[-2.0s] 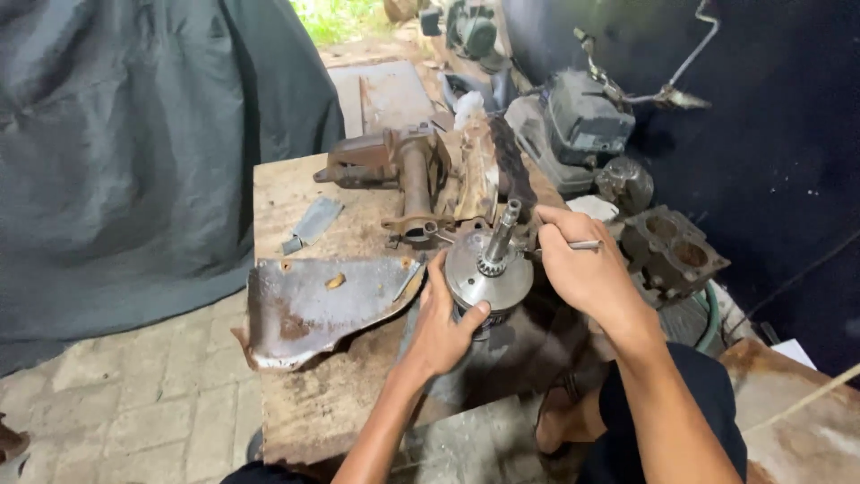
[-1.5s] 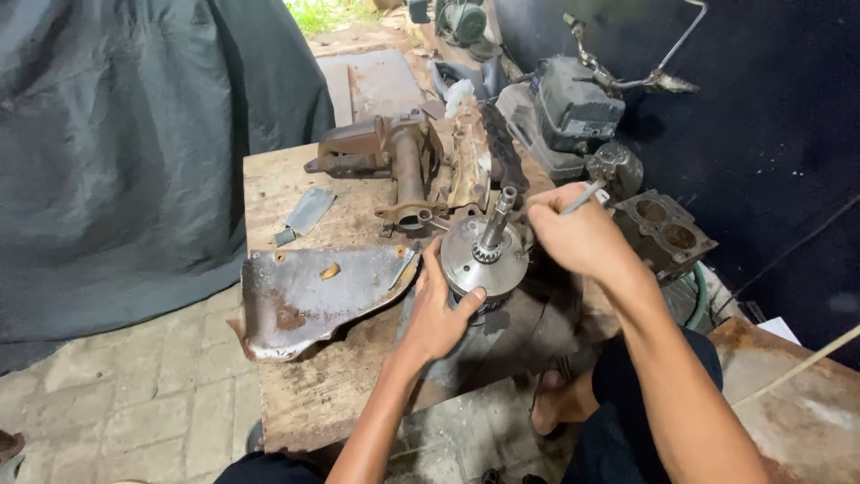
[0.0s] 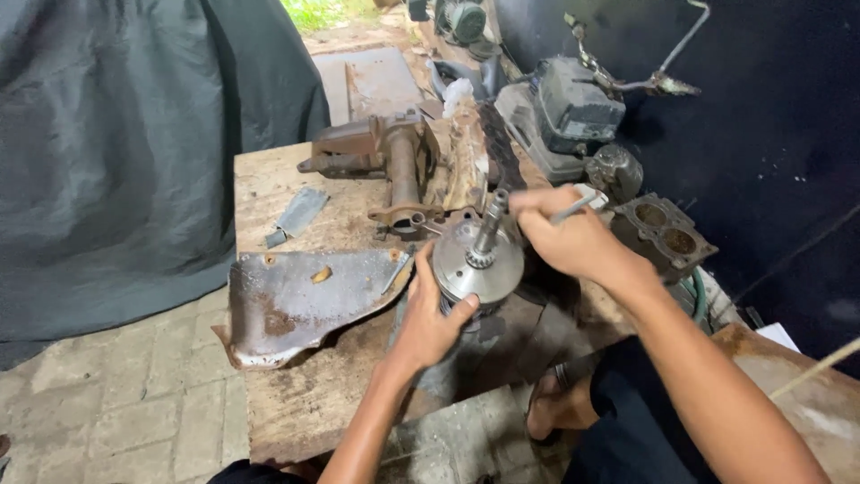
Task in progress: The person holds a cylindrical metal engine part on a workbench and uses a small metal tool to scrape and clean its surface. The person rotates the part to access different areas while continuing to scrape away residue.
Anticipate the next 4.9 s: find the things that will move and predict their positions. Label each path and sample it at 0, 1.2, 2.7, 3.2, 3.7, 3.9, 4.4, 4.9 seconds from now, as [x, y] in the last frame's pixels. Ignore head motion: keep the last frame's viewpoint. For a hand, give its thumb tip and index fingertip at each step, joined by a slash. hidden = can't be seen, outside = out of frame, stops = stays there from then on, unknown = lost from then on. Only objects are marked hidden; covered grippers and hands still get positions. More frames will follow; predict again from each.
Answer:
thin metal scraping tool: [562, 215] [550, 206] [528, 191] [544, 224] [561, 198] [575, 243] [563, 202] [561, 222]
right hand: [530, 214]/[507, 224] [516, 229]/[523, 252] [513, 214]/[509, 227] [516, 251]/[511, 261] [525, 222]/[522, 223] [534, 267]/[523, 266] [530, 227]/[526, 227] [524, 244]/[521, 244]

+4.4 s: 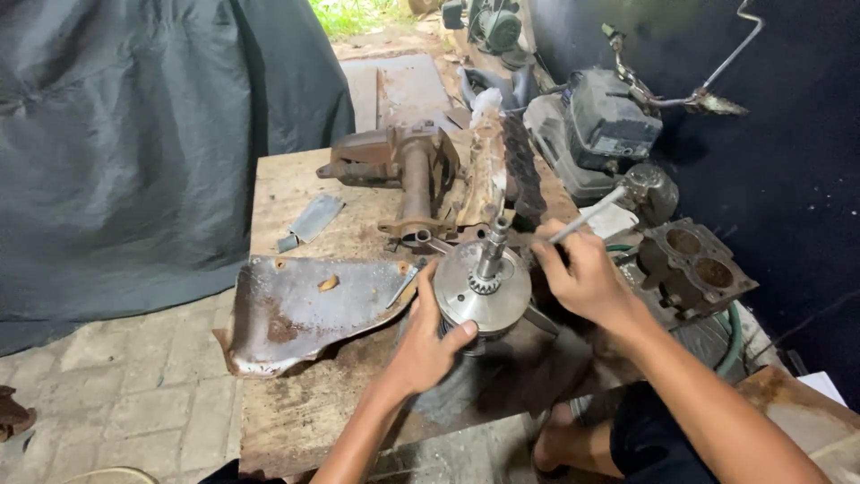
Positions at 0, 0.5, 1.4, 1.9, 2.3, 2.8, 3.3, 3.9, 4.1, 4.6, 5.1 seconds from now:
thin metal scraping tool: [576, 223] [573, 245] [581, 279] [589, 241] [578, 243] [583, 278] [583, 256] [566, 222] [581, 261] [578, 250] [560, 246]
right hand: [540, 248]/[535, 247] [532, 266]/[528, 265] [530, 290]/[523, 290] [538, 253]/[533, 249] [532, 255]/[532, 247] [534, 291]/[527, 286] [535, 275]/[525, 271] [529, 250]/[527, 249] [538, 287]/[532, 289] [536, 273]/[533, 263] [532, 256]/[528, 262]

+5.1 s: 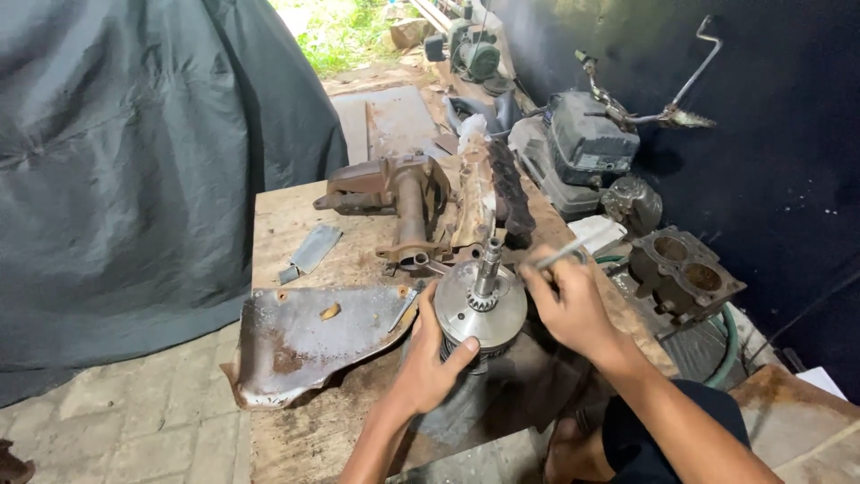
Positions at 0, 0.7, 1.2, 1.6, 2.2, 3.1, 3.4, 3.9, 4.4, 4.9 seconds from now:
thin metal scraping tool: [551, 259] [558, 261] [563, 239] [581, 259] [573, 259] [537, 236] [536, 244] [541, 235] [544, 253] [540, 242]
right hand: [525, 271]/[521, 276] [533, 276]/[532, 274] [526, 265]/[524, 266] [560, 239]/[542, 250] [538, 269]/[544, 285] [508, 247]/[495, 266] [506, 257]/[512, 277] [516, 245]/[525, 261] [513, 271]/[530, 290] [509, 255]/[518, 276]

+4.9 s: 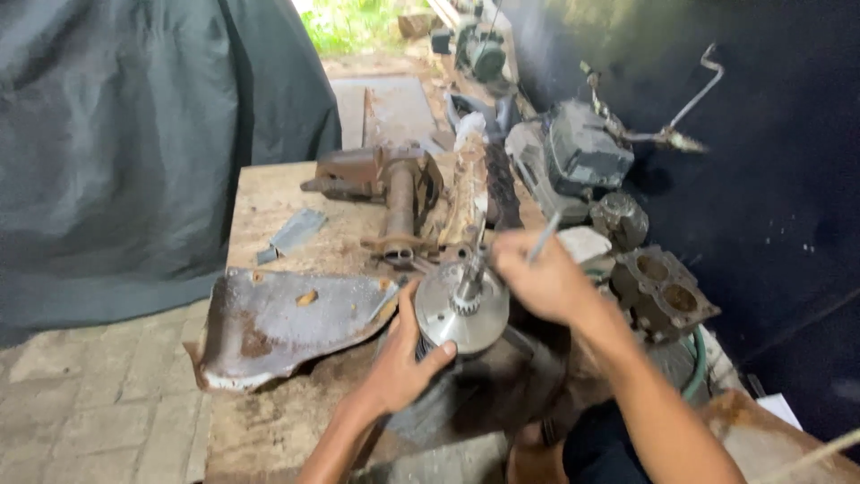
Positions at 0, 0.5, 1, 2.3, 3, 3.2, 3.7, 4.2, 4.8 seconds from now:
thin metal scraping tool: [536, 250] [527, 240] [532, 269] [542, 244] [539, 247] [540, 244] [556, 244] [561, 333] [566, 296]
right hand: [502, 260]/[511, 283] [504, 249]/[505, 271] [504, 279]/[511, 298] [510, 249]/[509, 272] [506, 259]/[516, 278] [506, 257]/[510, 279] [519, 254]/[523, 276] [513, 316]/[501, 333] [518, 293]/[504, 311]

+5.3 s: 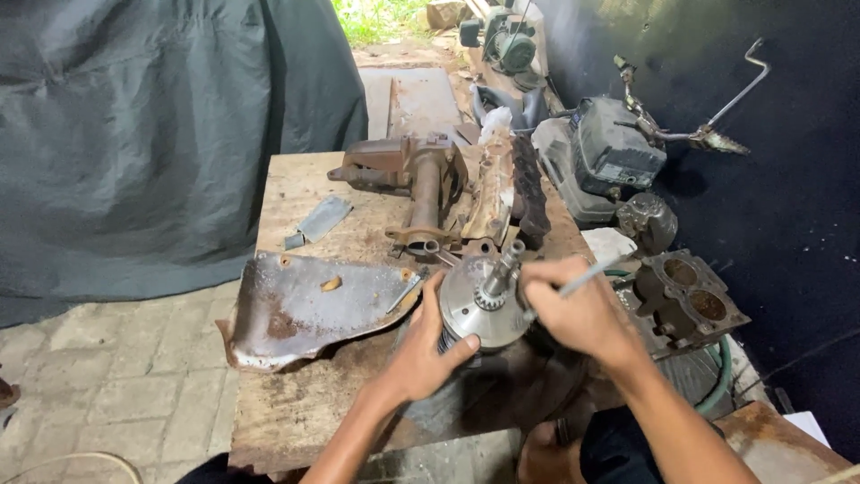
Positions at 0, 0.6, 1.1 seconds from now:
thin metal scraping tool: [570, 288] [563, 251] [557, 268]
right hand: [536, 292]/[530, 310] [524, 264]/[538, 285] [523, 270]/[513, 291]

